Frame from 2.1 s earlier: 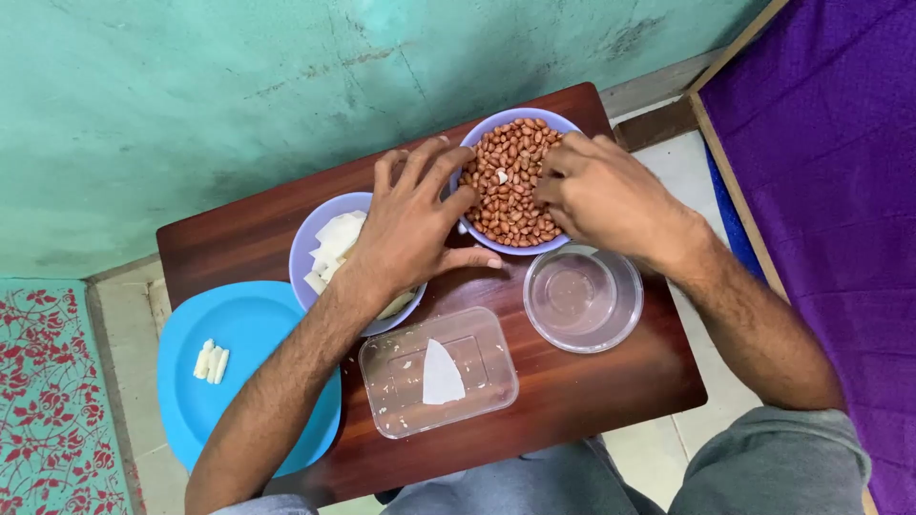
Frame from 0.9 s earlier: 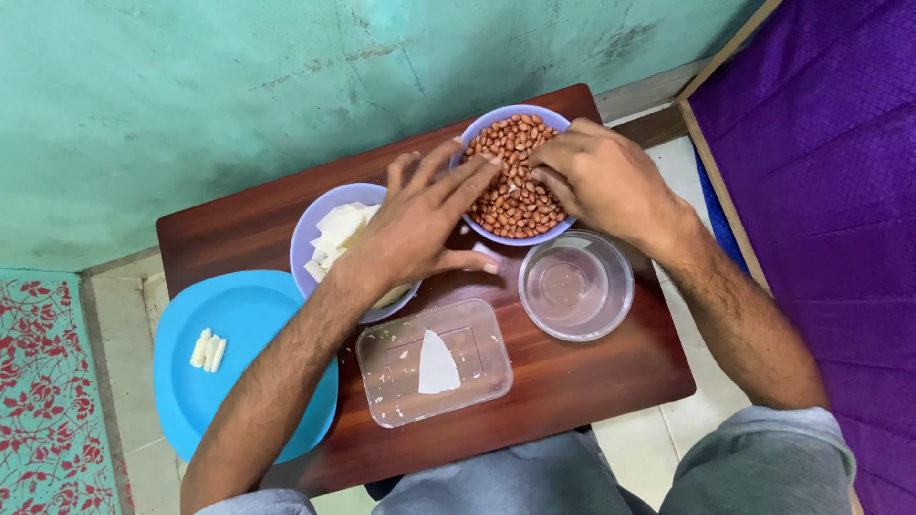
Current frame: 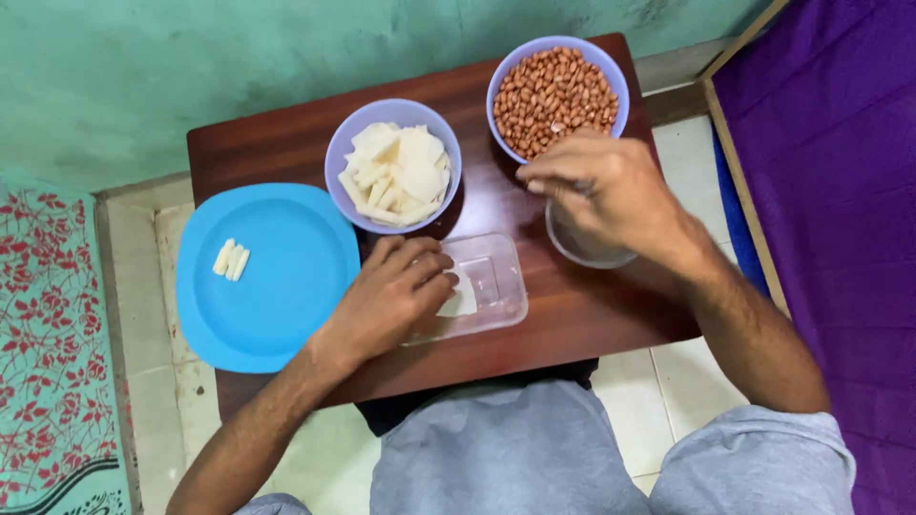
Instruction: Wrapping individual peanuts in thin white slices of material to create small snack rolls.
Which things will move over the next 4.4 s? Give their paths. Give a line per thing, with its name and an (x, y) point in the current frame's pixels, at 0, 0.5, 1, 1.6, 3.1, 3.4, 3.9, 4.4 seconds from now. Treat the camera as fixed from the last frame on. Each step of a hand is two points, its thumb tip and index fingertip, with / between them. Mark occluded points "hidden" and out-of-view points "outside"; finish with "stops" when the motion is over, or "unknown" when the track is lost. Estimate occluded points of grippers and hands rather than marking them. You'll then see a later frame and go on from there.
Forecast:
thin white triangular slice: (459, 295) (447, 275) (452, 274) (453, 273) (447, 272) stops
single peanut: (524, 179) (453, 302) (452, 302) hidden hidden hidden hidden hidden
right hand: (537, 186)/(526, 179) (460, 299)/(453, 294) (461, 303)/(453, 297) (464, 301)/(458, 300) (453, 292)/(460, 293) (451, 297)/(461, 295) (461, 293)/(469, 292) (458, 295)/(471, 294)

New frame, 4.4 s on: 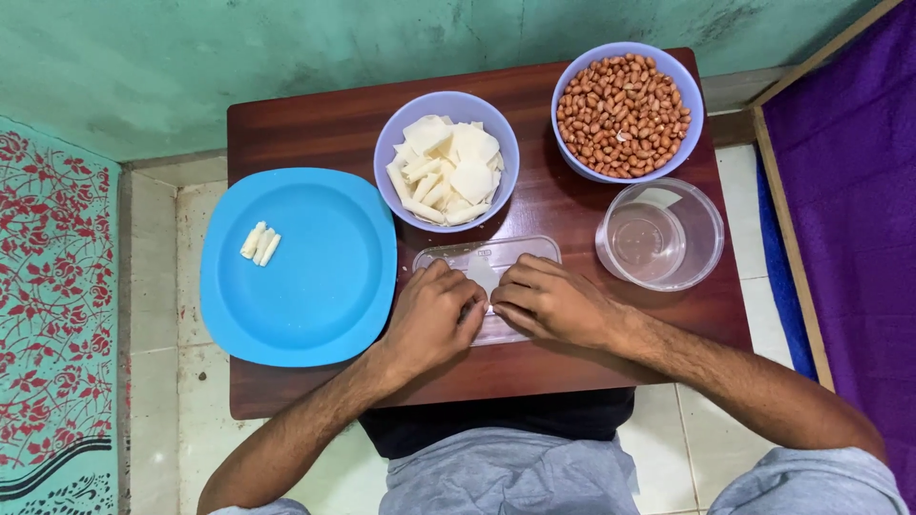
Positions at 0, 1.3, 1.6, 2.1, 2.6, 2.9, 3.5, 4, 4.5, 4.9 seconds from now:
left hand: (482, 303)/(477, 305) (489, 301)/(480, 302) (485, 298)/(477, 300) (484, 301)/(476, 306) (490, 301)/(480, 298) (486, 298)/(478, 300) (486, 294)/(484, 292) stops
right hand: (499, 306)/(511, 307) (499, 299)/(498, 296) (494, 303)/(505, 300) (503, 295)/(506, 298) (496, 300)/(505, 296) (498, 295)/(501, 291) (498, 296)/(500, 296) (499, 294)/(501, 289) (502, 288)/(506, 287) (499, 290)/(509, 291)

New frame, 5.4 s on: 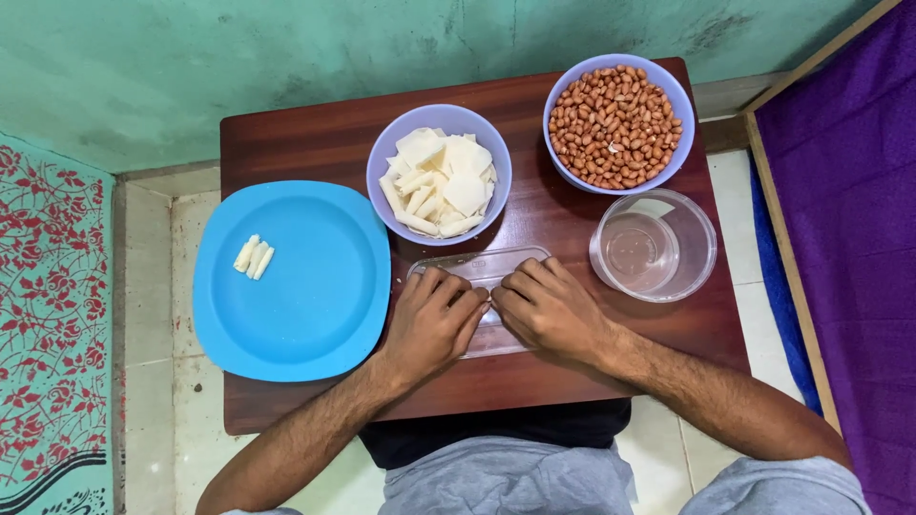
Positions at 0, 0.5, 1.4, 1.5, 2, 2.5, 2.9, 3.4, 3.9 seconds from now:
thin white triangular slice: (490, 299) (490, 301) (495, 313) (491, 315) (498, 298) (509, 300) (489, 307) (501, 303) (497, 300)
left hand: (485, 301)/(482, 297) (489, 302)/(478, 301) (488, 314)/(489, 315) (491, 320)/(491, 311) (503, 300)/(505, 295) (498, 298)/(499, 300) (501, 306)/(502, 301) (498, 303)/(502, 300) (502, 306)/(493, 273)
right hand: (495, 297)/(503, 299) (495, 298)/(498, 293) (506, 312)/(500, 309) (509, 312)/(502, 308) (519, 299)/(514, 299) (514, 308)/(509, 288) (513, 311)/(512, 308) (514, 306)/(512, 308) (513, 302)/(513, 295)

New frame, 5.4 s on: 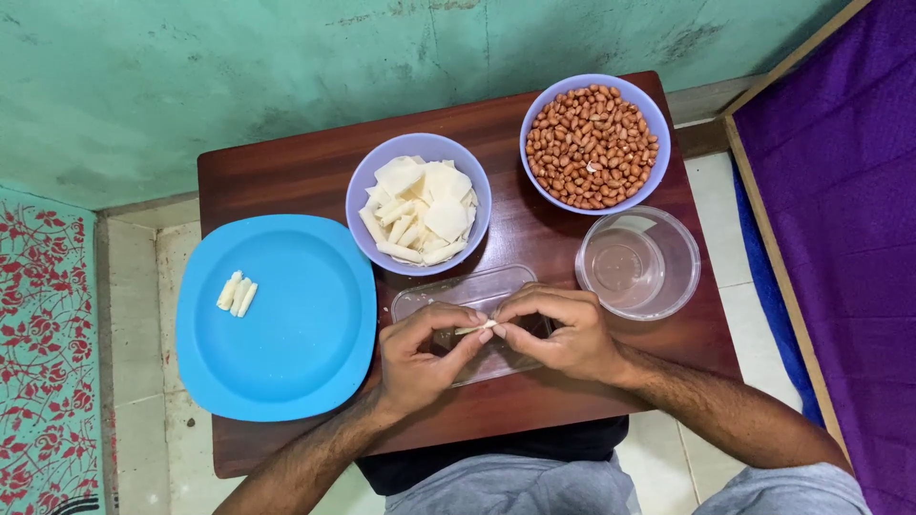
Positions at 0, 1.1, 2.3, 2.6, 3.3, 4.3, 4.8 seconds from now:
thin white triangular slice: (479, 328) (469, 323) (478, 313) (481, 303) (475, 309) (495, 318) (487, 316)
left hand: (488, 332)/(476, 324) (479, 326)/(449, 287) (473, 319)/(466, 313) (477, 323)/(469, 319) (466, 318)/(466, 312) (486, 335)/(481, 330) (477, 338)/(480, 330)
right hand: (502, 325)/(501, 324) (496, 325)/(491, 326) (487, 318)/(485, 311) (490, 317)/(486, 304) (494, 316)/(487, 294) (492, 326)/(485, 308) (492, 321)/(491, 296)

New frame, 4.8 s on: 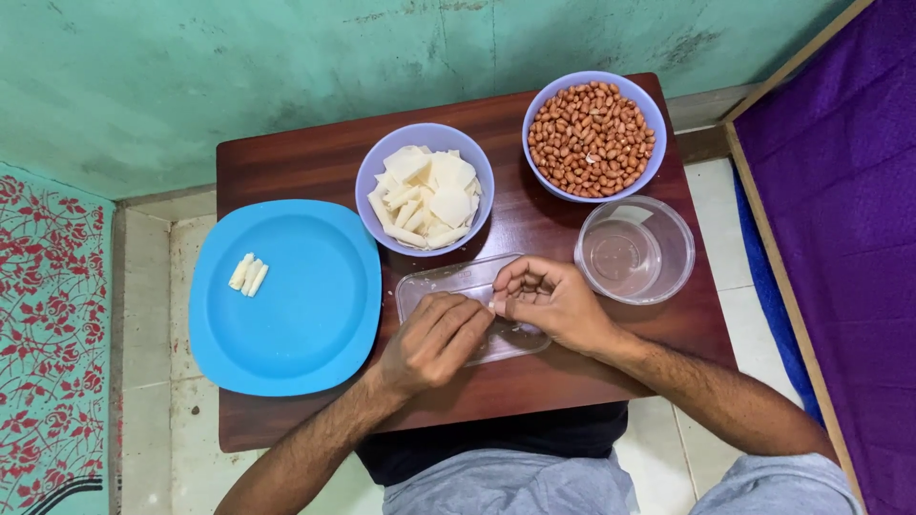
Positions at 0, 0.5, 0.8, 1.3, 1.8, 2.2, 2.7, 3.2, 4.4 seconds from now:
thin white triangular slice: (494, 305) (485, 299) (483, 300) (484, 302) (479, 302) (379, 337) (250, 361) (221, 346) (205, 334)
left hand: (485, 322)/(488, 316) (479, 303)/(482, 294) (475, 302)/(478, 296) (481, 306)/(479, 299) (477, 311)/(475, 295) (380, 339)/(375, 329) (253, 369)/(250, 366) (233, 350)/(227, 350) (224, 335)/(213, 337)
right hand: (499, 312)/(498, 287) (494, 301)/(487, 294) (491, 300)/(485, 294) (491, 299)/(484, 295) (489, 300)/(483, 295) (398, 335)/(398, 327) (279, 343)/(281, 342) (247, 330)/(245, 332) (233, 326)/(225, 324)

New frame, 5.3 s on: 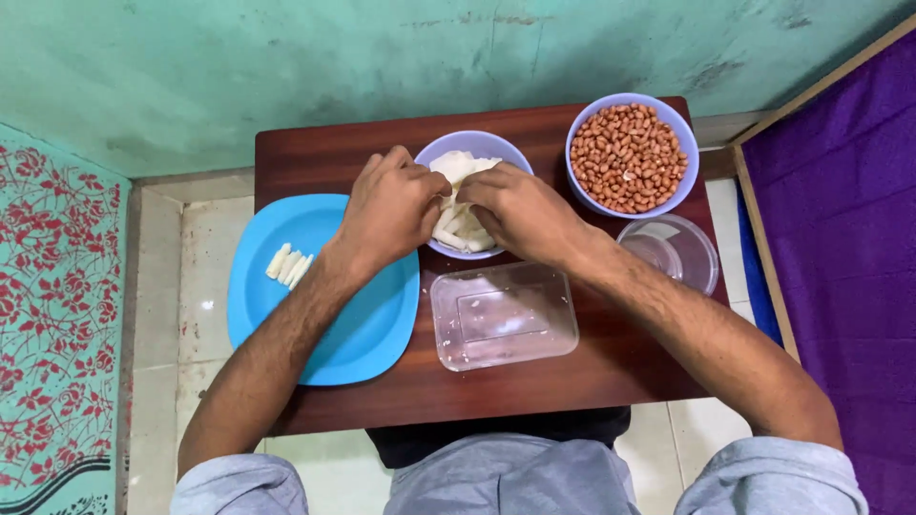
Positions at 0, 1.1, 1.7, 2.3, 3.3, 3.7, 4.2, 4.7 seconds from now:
thin white curled slice: (457, 187) (465, 196) (460, 185) (470, 203) (490, 216) (493, 226) (493, 234) (501, 249)
left hand: (433, 201)/(438, 196) (452, 190)/(462, 183) (472, 209)/(475, 168) (450, 210)/(466, 199) (480, 231)/(467, 227) (482, 225)/(480, 215) (481, 232)/(478, 217) (486, 244)/(488, 229)
right hand: (475, 207)/(466, 204) (486, 200)/(482, 181) (471, 194)/(464, 163) (486, 207)/(476, 126) (501, 228)/(502, 216) (499, 225)/(492, 205) (501, 225)/(496, 210) (504, 239)/(500, 214)

